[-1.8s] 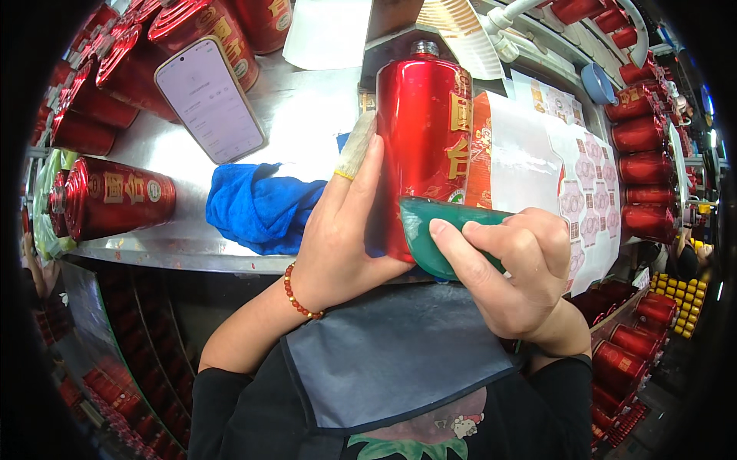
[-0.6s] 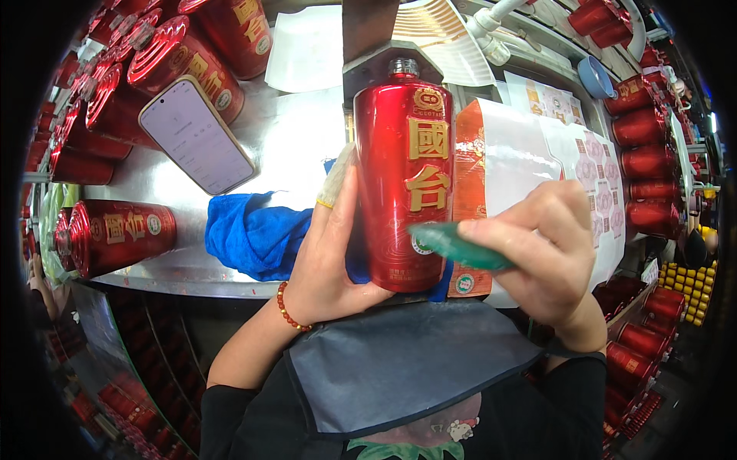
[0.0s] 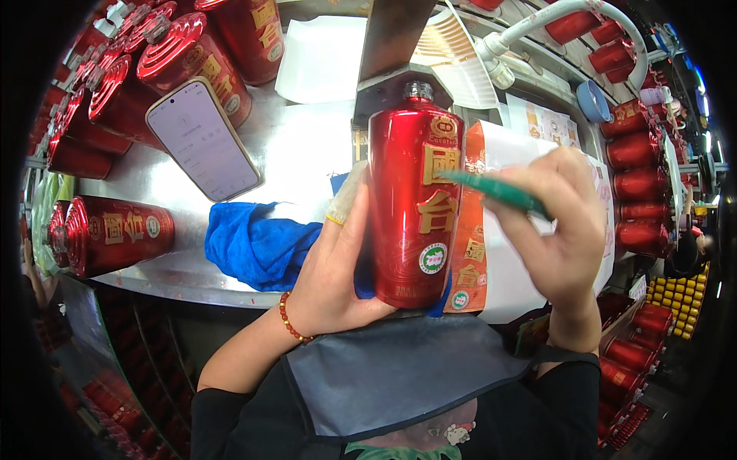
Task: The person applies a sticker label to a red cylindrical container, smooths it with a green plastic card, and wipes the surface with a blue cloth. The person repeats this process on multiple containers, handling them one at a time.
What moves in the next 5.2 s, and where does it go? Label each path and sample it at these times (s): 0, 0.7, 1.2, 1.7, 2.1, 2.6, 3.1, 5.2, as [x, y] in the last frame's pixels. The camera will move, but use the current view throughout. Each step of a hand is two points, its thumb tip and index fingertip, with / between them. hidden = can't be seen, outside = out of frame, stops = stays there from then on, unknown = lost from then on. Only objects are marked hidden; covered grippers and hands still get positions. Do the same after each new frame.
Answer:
green plastic card: [497, 191] [482, 168] [418, 303] [482, 188] [563, 172] [605, 175] [614, 44] [480, 235]
red bottle: [415, 202] [416, 207] [406, 200] [391, 196] [416, 229] [62, 275] [72, 240] [58, 262]
left hand: [405, 289]/[368, 179] [407, 291]/[369, 179] [384, 334]/[359, 179] [377, 109]/[411, 118] [425, 194]/[408, 147] unknown
right hand: [491, 199]/[493, 171] [491, 197]/[477, 161] [454, 287]/[434, 274] [486, 193]/[485, 178] [571, 182]/[573, 157] [619, 178]/[615, 158] [629, 26]/[608, 13] [437, 174]/[426, 125]

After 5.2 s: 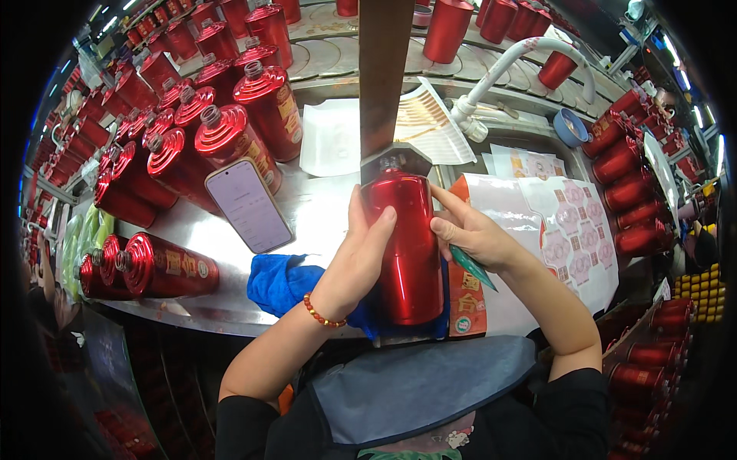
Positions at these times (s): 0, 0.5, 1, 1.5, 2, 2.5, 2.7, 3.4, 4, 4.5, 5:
green plastic card: [471, 267] [487, 278] [508, 226] [521, 204] [496, 179] [496, 163] [495, 162] [661, 185] [567, 425] [589, 331] [586, 220]
red bottle: [404, 245] [408, 263] [402, 242] stops
blank white backing sheet: [509, 270] [509, 270] [509, 270] [505, 264] [507, 266] [503, 257] [510, 260] [611, 194] [547, 391] hidden hidden
left hand: [389, 205]/[375, 186] [410, 232]/[366, 191] [388, 227]/[353, 180] [322, 248]/[318, 213] [362, 309]/[361, 272] [462, 368]/[488, 350] [475, 345]/[506, 333] [601, 133]/[589, 122] [627, 367]/[649, 256] [341, 295]/[359, 235] [339, 319]/[337, 291]
right hand: [427, 222]/[419, 185] [441, 233]/[418, 209] [479, 189]/[467, 180] [492, 189]/[488, 171] [466, 187]/[458, 178] [464, 161]/[488, 168] [462, 160]/[476, 167] [640, 124]/[622, 113] [568, 396]/[561, 386] [515, 317]/[527, 309] [562, 191]/[555, 183]

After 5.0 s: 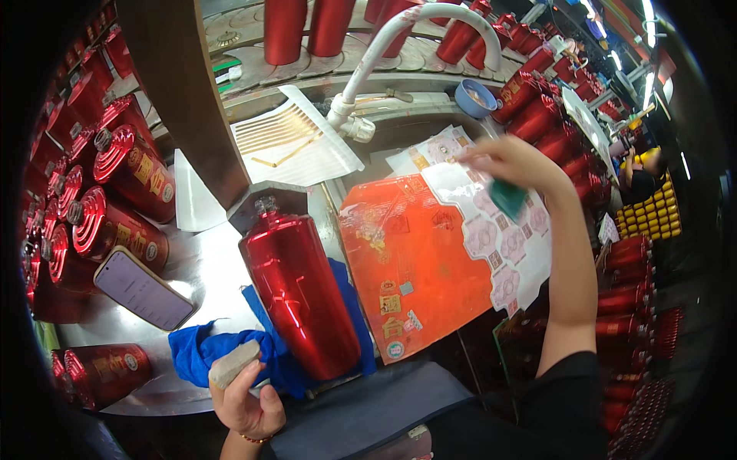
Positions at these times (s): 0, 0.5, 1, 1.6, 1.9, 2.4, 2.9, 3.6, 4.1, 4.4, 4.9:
green plastic card: [508, 197] [444, 158] [443, 165] [467, 135] [501, 149] [492, 171] [460, 238] [430, 172] stops
single printed label sheet: [435, 152] [407, 170] [408, 175] [411, 138] [430, 129] [431, 231] [402, 269] [391, 258] stops
left hand: [263, 384]/[249, 358] [270, 384]/[253, 357] [274, 376]/[257, 353] [267, 365]/[259, 345] [254, 350]/[253, 332] [254, 346]/[254, 330] [256, 353]/[255, 335] [267, 369]/[260, 348] stops
right hand: [474, 172]/[463, 165] [417, 157]/[410, 155] [427, 179]/[417, 176] [438, 113]/[433, 107] [482, 102]/[474, 89] [457, 159]/[454, 151] [432, 220]/[447, 215] [422, 170]/[421, 165] [420, 188]/[411, 177] [417, 192]/[418, 186] [416, 179]/[416, 173]

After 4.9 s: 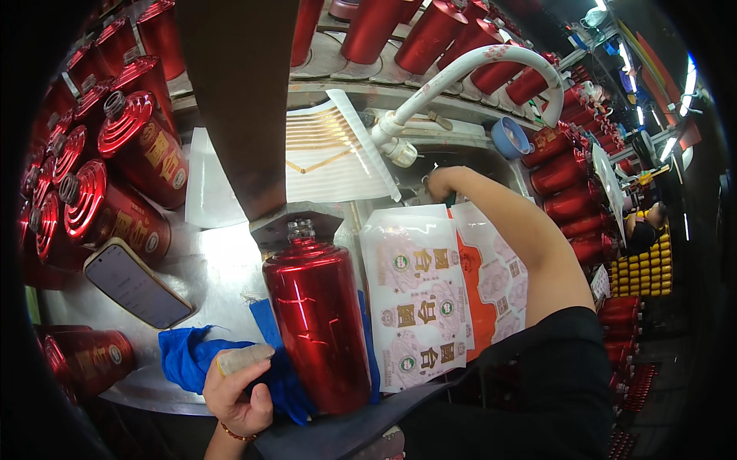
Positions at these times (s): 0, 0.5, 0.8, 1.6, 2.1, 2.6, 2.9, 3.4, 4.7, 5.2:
green plastic card: [450, 199] [461, 169] [494, 163] [587, 166] [476, 212] [491, 206] [456, 183] [451, 173] [443, 198] [453, 200]
stack of printed label sheets: hidden [429, 161] [448, 142] [507, 157] [419, 241] [421, 251] [422, 240] [413, 246] [418, 259] [423, 269]
left hand: [265, 386]/[261, 364] [257, 375]/[259, 357] [252, 365]/[258, 351] [470, 364]/[461, 317] [432, 419]/[439, 385] outside [314, 449]/[335, 438] [316, 441]/[327, 423] outside/[390, 446] outside/[388, 445]
right hand: [429, 203]/[429, 197] [448, 160]/[446, 146] [484, 137]/[484, 129] [552, 151]/[549, 149] [448, 217]/[447, 219] [456, 198]/[470, 194] [427, 175]/[430, 160] [441, 155]/[442, 152] [409, 185]/[411, 173] [416, 199]/[419, 184]

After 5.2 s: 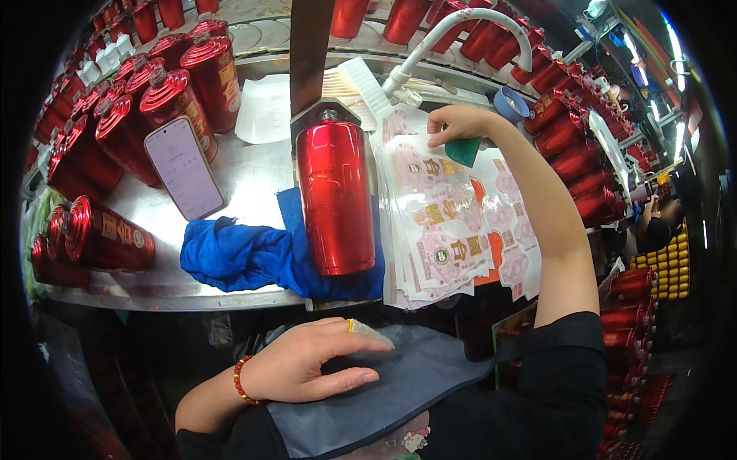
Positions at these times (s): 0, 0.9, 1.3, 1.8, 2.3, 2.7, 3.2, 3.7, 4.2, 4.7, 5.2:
green plastic card: [463, 151] [532, 145] [465, 138] [464, 139] [475, 126] [537, 140] [587, 158] [640, 184] [686, 217] [603, 155] [479, 154]
single printed label sheet: [426, 297] [426, 297] [426, 297] [426, 297] [428, 288] [430, 285] [423, 240] [422, 253] [422, 253] [422, 253] hidden
stack of printed label sheets: [438, 214] [449, 204] [434, 179] [433, 183] [435, 190] [454, 177] [544, 138] [555, 172] [576, 183] [496, 207] [443, 218]
left hand: [373, 381]/[387, 348] [371, 375]/[384, 343] [367, 372]/[382, 349] [395, 331]/[394, 313] [408, 303]/[420, 307] [411, 294]/[423, 297] [421, 281]/[437, 293] [439, 343]/[428, 325] [451, 278]/[423, 239] [411, 301]/[389, 273] [372, 377]/[378, 359]
right hand: [430, 147]/[434, 138] [495, 134]/[493, 127] [437, 131]/[443, 115] [434, 129]/[432, 119] [446, 128]/[437, 122] [504, 118]/[496, 113] [631, 104]/[611, 87] [646, 137]/[624, 115] [660, 160]/[644, 132] [552, 147]/[542, 136] [446, 142]/[446, 130]

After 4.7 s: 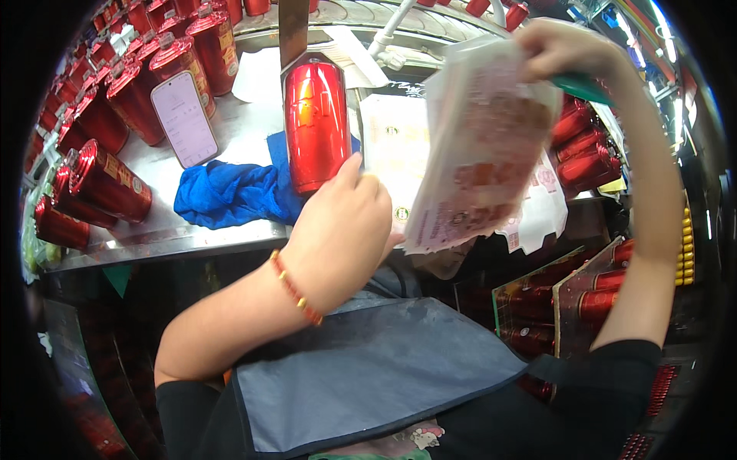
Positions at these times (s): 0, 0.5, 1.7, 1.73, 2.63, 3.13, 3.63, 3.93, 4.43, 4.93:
green plastic card: [582, 87] [469, 112] [501, 168] [492, 159] [481, 140] [466, 130] [476, 106] [474, 110] [377, 112] [374, 111]
stack of printed label sheets: [484, 149] [438, 179] [431, 174] stops
gold-lettered sticker label: hidden hidden hidden hidden [428, 141] [425, 131] [426, 78] [381, 122] [340, 135] [336, 132]
left hand: [397, 237]/[374, 207] [358, 324]/[366, 308] [278, 239]/[290, 220] [274, 213]/[288, 189] [331, 222]/[282, 124] [337, 232]/[287, 126] [340, 202]/[292, 112] [346, 208]/[294, 115] [344, 182]/[293, 118] [346, 161]/[298, 113]
right hand: [528, 83]/[519, 76] [436, 101]/[436, 92] [470, 147]/[471, 143] [468, 132]/[471, 128] [452, 135]/[445, 117] [441, 111]/[443, 113] [454, 64]/[449, 54] [462, 100]/[432, 83] [336, 90]/[326, 83] [334, 82]/[324, 76]

